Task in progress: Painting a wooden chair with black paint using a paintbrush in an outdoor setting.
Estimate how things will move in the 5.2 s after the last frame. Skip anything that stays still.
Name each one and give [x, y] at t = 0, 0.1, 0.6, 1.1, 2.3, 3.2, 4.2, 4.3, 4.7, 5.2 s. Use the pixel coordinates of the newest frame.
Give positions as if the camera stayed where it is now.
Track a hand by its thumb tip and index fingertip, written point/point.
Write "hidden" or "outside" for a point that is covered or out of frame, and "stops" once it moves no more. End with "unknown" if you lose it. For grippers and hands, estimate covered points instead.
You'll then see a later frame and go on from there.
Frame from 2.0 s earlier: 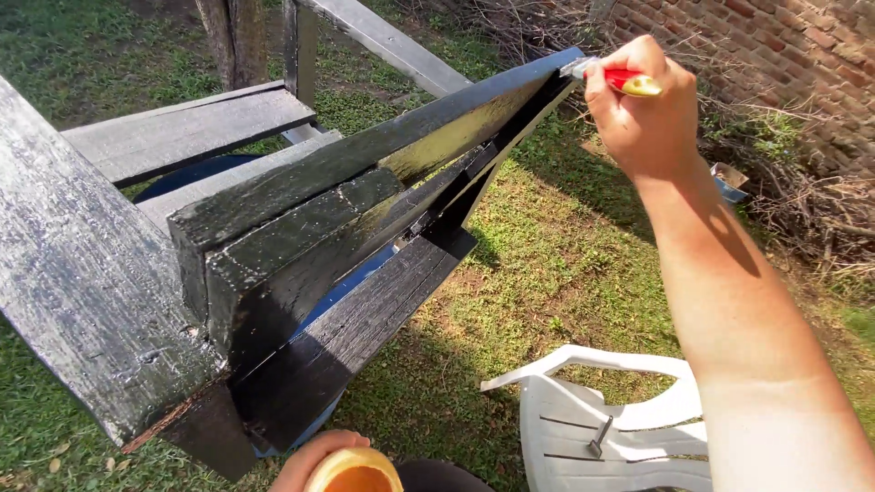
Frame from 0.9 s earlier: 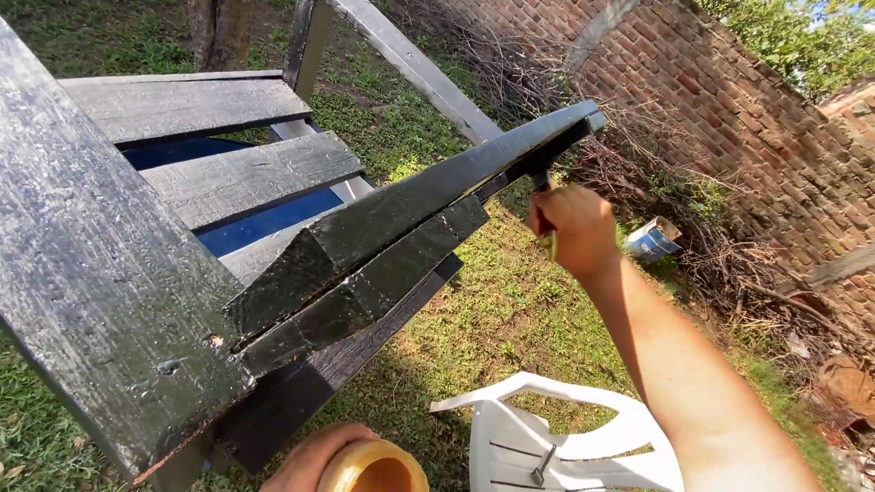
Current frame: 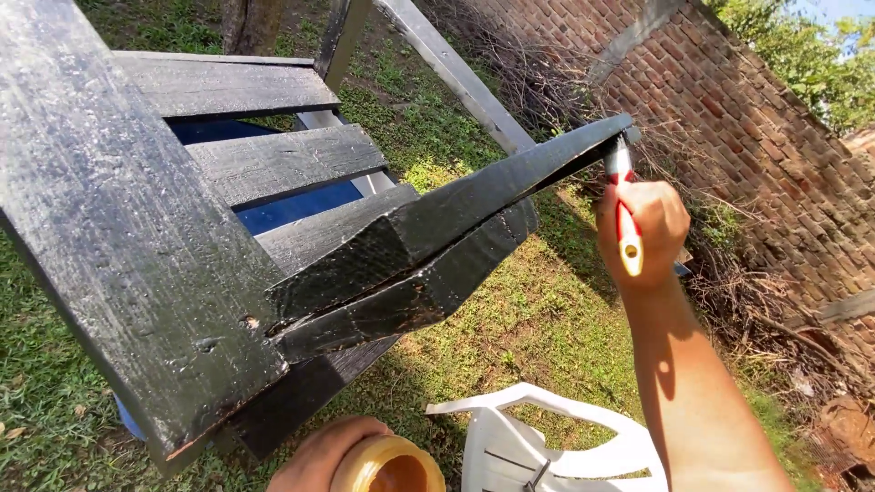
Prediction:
red-handled paintbrush: [623, 191] [584, 211] [592, 198] [578, 215] [558, 226] [718, 190] [549, 238] [559, 244] [606, 236] [575, 396]
open jar of amber liquid: [391, 470] [391, 472] [390, 480] [395, 484] outside outside outside outside [475, 460] [490, 407]
left hand: [419, 477]/[395, 420] [416, 478]/[392, 419] outside/[390, 420] outside/[396, 424] outside/[411, 450] outside/[405, 449] outside/[429, 442] outside/[424, 438] [508, 479]/[473, 403] [524, 427]/[495, 378]
right hand: [616, 187]/[621, 204] [574, 198]/[571, 221] [581, 187]/[583, 205] [571, 203]/[572, 222] [547, 225]/[546, 229] [718, 176]/[717, 186] [544, 239]/[539, 234] [566, 254]/[564, 246] [614, 253]/[614, 240] [617, 387]/[590, 384]

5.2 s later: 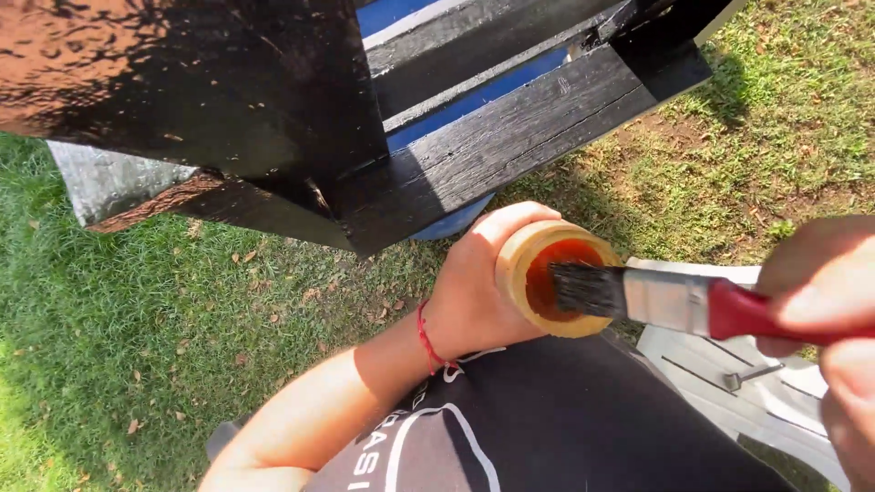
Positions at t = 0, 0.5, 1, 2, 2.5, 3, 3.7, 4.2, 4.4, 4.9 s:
red-handled paintbrush: [725, 307] [679, 278] [762, 245] outside outside outside outside outside outside outside
open jar of amber liquid: [558, 279] [568, 274] [603, 266] [546, 266] [490, 278] [465, 303] [449, 324] [441, 332] [431, 330] [418, 324]
left hand: [598, 319]/[586, 242] [592, 309]/[568, 213] [610, 294]/[597, 206] [578, 308]/[574, 232] [532, 323]/[504, 227] [506, 348]/[479, 249] [496, 363]/[469, 267] [491, 370]/[460, 275] [482, 365]/[449, 269] [469, 365]/[437, 268]
right hand: [841, 323]/[775, 298] [737, 274]/[700, 242] [834, 233]/[790, 217] outside outside outside outside outside outside outside

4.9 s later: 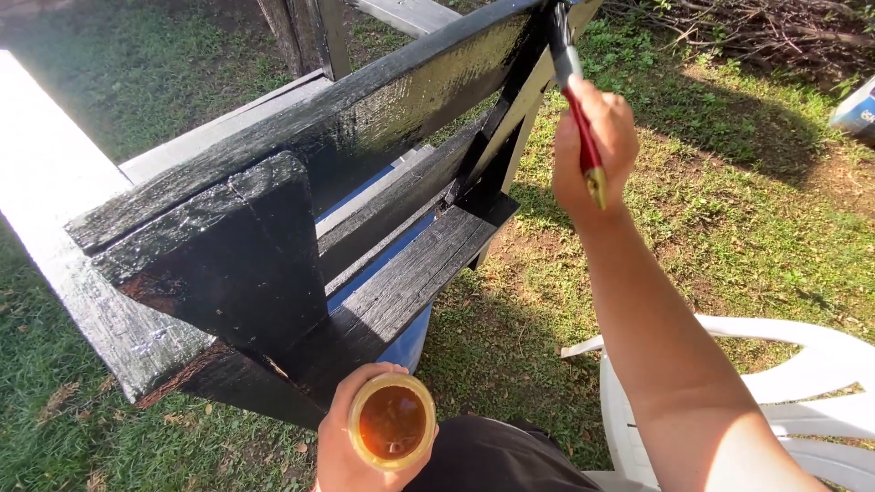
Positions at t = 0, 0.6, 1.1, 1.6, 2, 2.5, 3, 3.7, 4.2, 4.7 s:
red-handled paintbrush: [574, 96] [578, 68] [546, 99] [505, 136] [548, 82] [579, 45] [594, 17] [607, 87] [505, 150] [567, 129]
open jar of amber liquid: [391, 421] [398, 423] [402, 433] [398, 440] [392, 454] [381, 454] [386, 452] [375, 452] [379, 445] [402, 428]
left hand: [442, 437]/[391, 370] [448, 440]/[398, 372] [445, 461]/[400, 378] [441, 471]/[397, 381] [437, 484]/[393, 395] [430, 475]/[384, 396] [433, 477]/[390, 392] [424, 471]/[379, 391] [432, 468]/[383, 388] [453, 435]/[406, 374]
right hand: [578, 107]/[572, 85] [582, 81]/[564, 59] [545, 92]/[521, 90] [500, 139]/[478, 132] [544, 86]/[531, 69] [603, 45]/[581, 27] outside/[586, 11] [621, 92]/[612, 76] [509, 157]/[497, 136] [566, 126]/[556, 119]

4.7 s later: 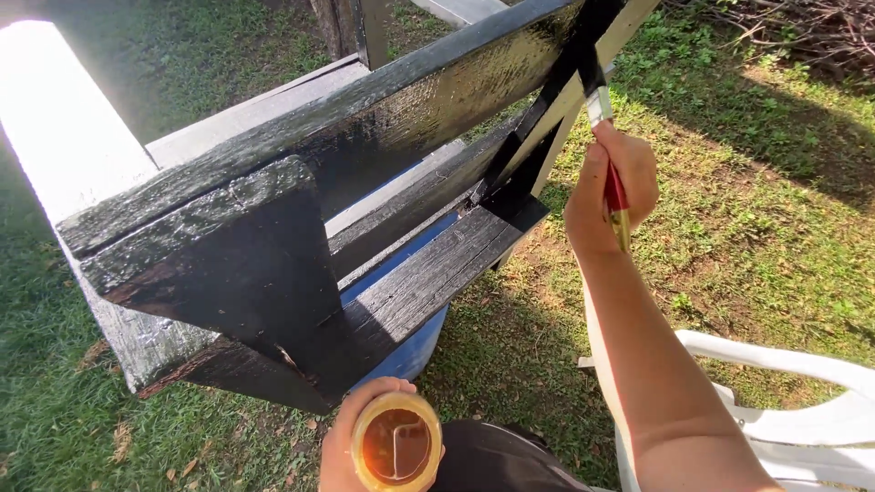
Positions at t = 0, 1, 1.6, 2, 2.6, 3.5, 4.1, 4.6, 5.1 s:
red-handled paintbrush: [606, 144] [530, 165] [496, 172] [426, 289] [425, 295] [440, 235] [444, 237] [470, 263] [484, 241]
open jar of amber liquid: [396, 441] [487, 448] [380, 470] outside outside outside [354, 489] stops
left hand: [449, 456]/[408, 385] [531, 439]/[462, 389] [436, 473]/[390, 404] outside/[353, 427] outside/[352, 441] outside/[360, 430] outside/[368, 425] outside/[367, 423] [403, 488]/[369, 423]
right hand: [605, 141]/[594, 132] [525, 168]/[520, 166] [492, 171]/[491, 160] [413, 290]/[410, 278] [415, 293]/[409, 286] [433, 232]/[428, 232] [436, 231]/[430, 237] [470, 271]/[470, 283] [504, 240]/[490, 257]

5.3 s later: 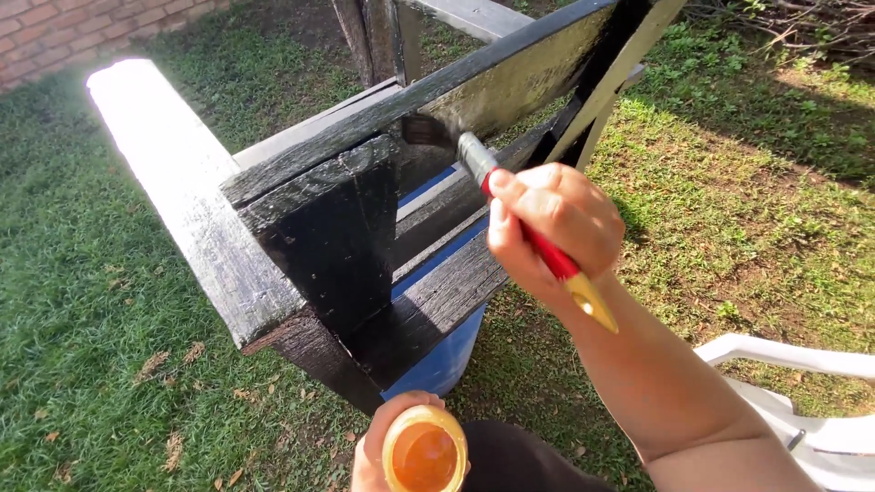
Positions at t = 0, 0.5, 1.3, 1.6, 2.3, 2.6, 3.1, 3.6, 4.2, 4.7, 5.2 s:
red-handled paintbrush: [503, 194] [646, 109] [627, 125] [598, 168] [602, 118] [557, 175] [612, 122] [570, 144] [587, 147] [553, 163] [581, 158]
open jar of amber liquid: [424, 450] [427, 441] [430, 434] [429, 434] [437, 444] [425, 437] [424, 428] [429, 430] [436, 436] [429, 439] [438, 440]
left hand: [477, 459]/[433, 393] [481, 446]/[434, 390] [486, 439]/[437, 386] [462, 437]/[433, 388] [470, 428]/[447, 394] [438, 428]/[433, 393] [459, 437]/[436, 384] [463, 424]/[443, 384] [469, 423]/[452, 390] [461, 432]/[445, 392] [476, 438]/[454, 392]
right hand: [505, 188]/[504, 193] [646, 103]/[627, 118] [633, 132]/[630, 134] [590, 166]/[580, 163] [601, 115]/[592, 102] [563, 175]/[548, 173] [617, 139]/[614, 128] [560, 141]/[547, 137] [585, 142]/[570, 144] [544, 165]/[535, 157] [573, 153]/[560, 153]

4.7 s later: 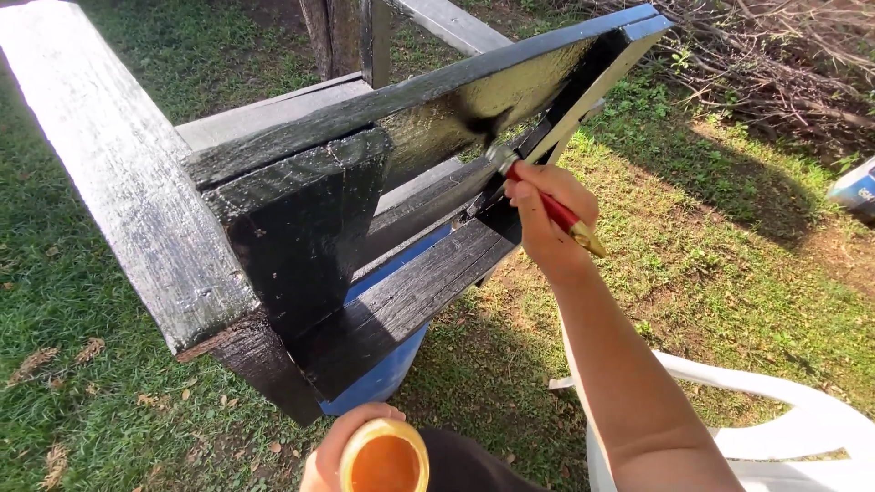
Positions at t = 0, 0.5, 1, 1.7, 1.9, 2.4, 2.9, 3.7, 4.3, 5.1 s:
red-handled paintbrush: [528, 182] [551, 180] [609, 125] [583, 118] [605, 152] [649, 102] [597, 150] [559, 159] [569, 182] [554, 166]
open jar of amber liquid: [384, 459] [394, 461] [399, 463] [400, 458] [394, 451] [392, 437] [394, 446] [407, 433] [416, 421] [428, 411]
left hand: [421, 452]/[401, 407] [437, 459]/[412, 407] [440, 465]/[413, 403] [436, 461]/[416, 408] [427, 461]/[407, 402] [413, 449]/[403, 401] [450, 465]/[408, 399] [462, 447]/[416, 387] [463, 424]/[419, 380] [477, 418]/[430, 366]
right hand: [519, 182]/[511, 174] [544, 174]/[532, 173] [606, 122]/[596, 113] [579, 121]/[575, 112] [613, 163]/[608, 186] [650, 101]/[642, 97] [596, 135]/[582, 143] [561, 155]/[551, 153] [569, 194]/[569, 179] [550, 163]/[546, 163]

